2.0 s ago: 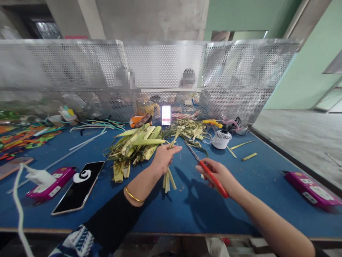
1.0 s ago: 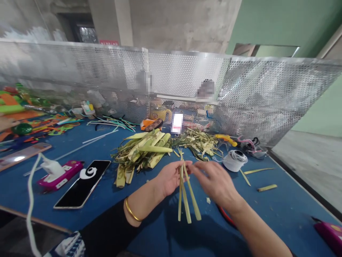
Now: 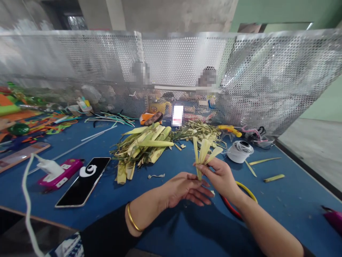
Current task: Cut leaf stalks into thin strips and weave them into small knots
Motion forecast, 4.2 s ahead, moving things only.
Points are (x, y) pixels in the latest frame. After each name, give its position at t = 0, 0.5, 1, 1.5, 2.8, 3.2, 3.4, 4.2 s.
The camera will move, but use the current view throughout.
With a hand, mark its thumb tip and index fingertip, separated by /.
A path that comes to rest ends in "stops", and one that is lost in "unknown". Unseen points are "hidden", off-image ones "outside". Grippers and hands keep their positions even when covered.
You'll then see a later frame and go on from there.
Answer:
bunch of thin leaf strips: (202, 163) (202, 160) (193, 164) (193, 167) (197, 173) (192, 165) (192, 165) (183, 161)
left hand: (208, 184)/(210, 188) (205, 172)/(210, 183) (198, 171)/(206, 174) (202, 177)/(208, 182) (205, 173)/(207, 181) (188, 157)/(195, 165) (195, 162)/(200, 169) (186, 156)/(190, 157)
right hand: (198, 164)/(195, 167) (207, 154)/(201, 156) (208, 149)/(207, 154) (192, 167)/(194, 172) (197, 162)/(201, 167) (201, 164)/(200, 167) (204, 159)/(203, 161) (194, 165)/(195, 165)

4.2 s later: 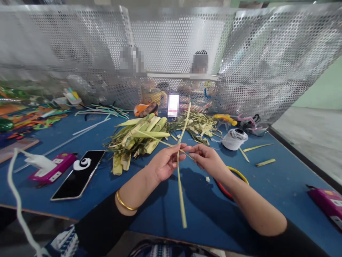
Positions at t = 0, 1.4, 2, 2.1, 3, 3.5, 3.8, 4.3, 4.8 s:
bunch of thin leaf strips: (178, 151) (181, 153) (189, 163) (191, 165) (173, 149) (182, 155) (187, 156) (186, 155) (178, 151)
left hand: (181, 145)/(185, 146) (186, 150)/(190, 153) (198, 160)/(198, 166) (204, 168)/(201, 173) (175, 144)/(179, 144) (184, 146)/(190, 154) (188, 150)/(195, 161) (189, 150)/(194, 157) (179, 143)/(185, 148)
right hand: (189, 154)/(190, 154) (196, 148)/(197, 150) (196, 151)/(193, 148) (190, 155)/(188, 155) (182, 168)/(182, 172) (185, 167)/(180, 169) (194, 148)/(196, 155) (189, 152)/(194, 159) (190, 163)/(180, 162)

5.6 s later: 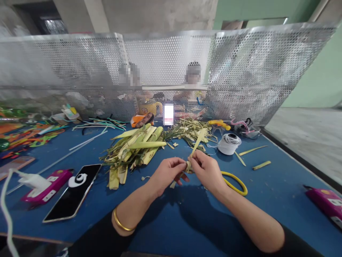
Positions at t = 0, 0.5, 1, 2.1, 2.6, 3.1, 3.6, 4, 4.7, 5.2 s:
bunch of thin leaf strips: (188, 165) (186, 160) (180, 160) (183, 162) (190, 173) (195, 181) (198, 187) (195, 179) (185, 164) (181, 161)
left hand: (190, 165)/(189, 169) (190, 165)/(188, 163) (182, 159)/(177, 156) (186, 163)/(183, 161) (193, 177)/(196, 180) (199, 188)/(201, 192) (201, 196)/(202, 204) (198, 184)/(200, 186) (190, 165)/(188, 169) (184, 160)/(185, 163)
right hand: (190, 159)/(195, 166) (189, 157)/(192, 165) (189, 168)/(186, 171) (189, 164)/(197, 174) (188, 162)/(192, 168) (190, 153)/(194, 160) (196, 147)/(198, 152) (198, 144)/(200, 148) (191, 168)/(197, 175) (194, 156)/(191, 157)

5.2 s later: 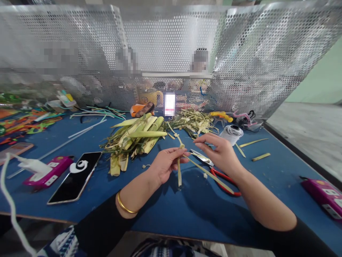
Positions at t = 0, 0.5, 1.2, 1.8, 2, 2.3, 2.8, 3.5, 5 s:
bunch of thin leaf strips: (182, 150) (182, 148) (181, 149) (182, 151) (184, 154) (185, 158) (189, 164) (182, 152) (182, 152)
left hand: (186, 150)/(187, 152) (185, 149)/(188, 150) (183, 152)/(187, 150) (187, 149)/(188, 152) (188, 151)/(188, 155) (192, 158)/(191, 162) (195, 166)/(196, 173) (191, 153)/(187, 154) (186, 155)/(187, 149)
right hand: (196, 145)/(193, 147) (180, 167)/(178, 164) (176, 183)/(177, 183) (188, 152)/(188, 156) (191, 153)/(193, 161) (189, 153)/(190, 157) (186, 151)/(192, 157) (188, 162)/(196, 167) (178, 174)/(182, 176)

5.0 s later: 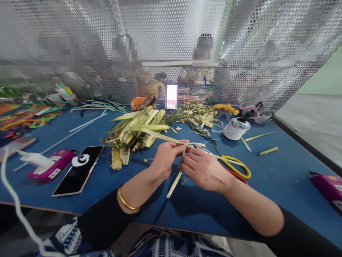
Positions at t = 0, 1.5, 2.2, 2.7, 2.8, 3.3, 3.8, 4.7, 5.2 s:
bunch of thin leaf strips: (184, 146) (185, 150) (191, 155) (193, 157) (192, 153) (184, 145) (184, 147) (194, 164) (177, 149)
left hand: (189, 149)/(190, 143) (193, 153)/(191, 157) (197, 157)/(198, 163) (198, 156)/(200, 164) (195, 151)/(199, 156) (192, 149)/(192, 147) (192, 150)/(192, 147) (201, 170)/(197, 178) (180, 139)/(188, 147)
right hand: (181, 168)/(184, 170) (196, 145)/(196, 151) (188, 149)/(189, 153) (195, 141)/(195, 146) (201, 136)/(198, 139) (182, 164)/(177, 160) (183, 167)/(182, 170) (189, 149)/(194, 158) (191, 158)/(188, 163)

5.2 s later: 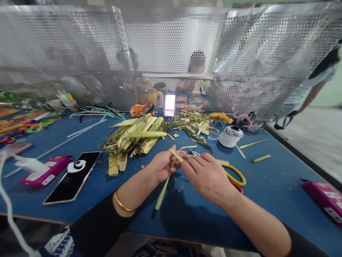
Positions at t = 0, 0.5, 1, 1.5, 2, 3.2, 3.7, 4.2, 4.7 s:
bunch of thin leaf strips: (174, 155) (171, 152) (184, 155) (186, 152) (176, 146) (186, 153) (179, 148) (182, 150) (181, 151)
left hand: (177, 146)/(184, 154) (172, 140)/(179, 144) (188, 150)/(190, 155) (189, 156)/(189, 151) (181, 147)/(177, 146) (194, 158)/(194, 156) (185, 150)/(183, 149) (188, 154)/(184, 151) (187, 154)/(184, 153)
right hand: (187, 164)/(184, 169) (178, 169)/(172, 167) (191, 149)/(190, 153) (191, 148)/(191, 154) (185, 155)/(184, 153) (191, 150)/(194, 156) (191, 157)/(184, 155) (192, 157)/(198, 164) (191, 152)/(196, 160)

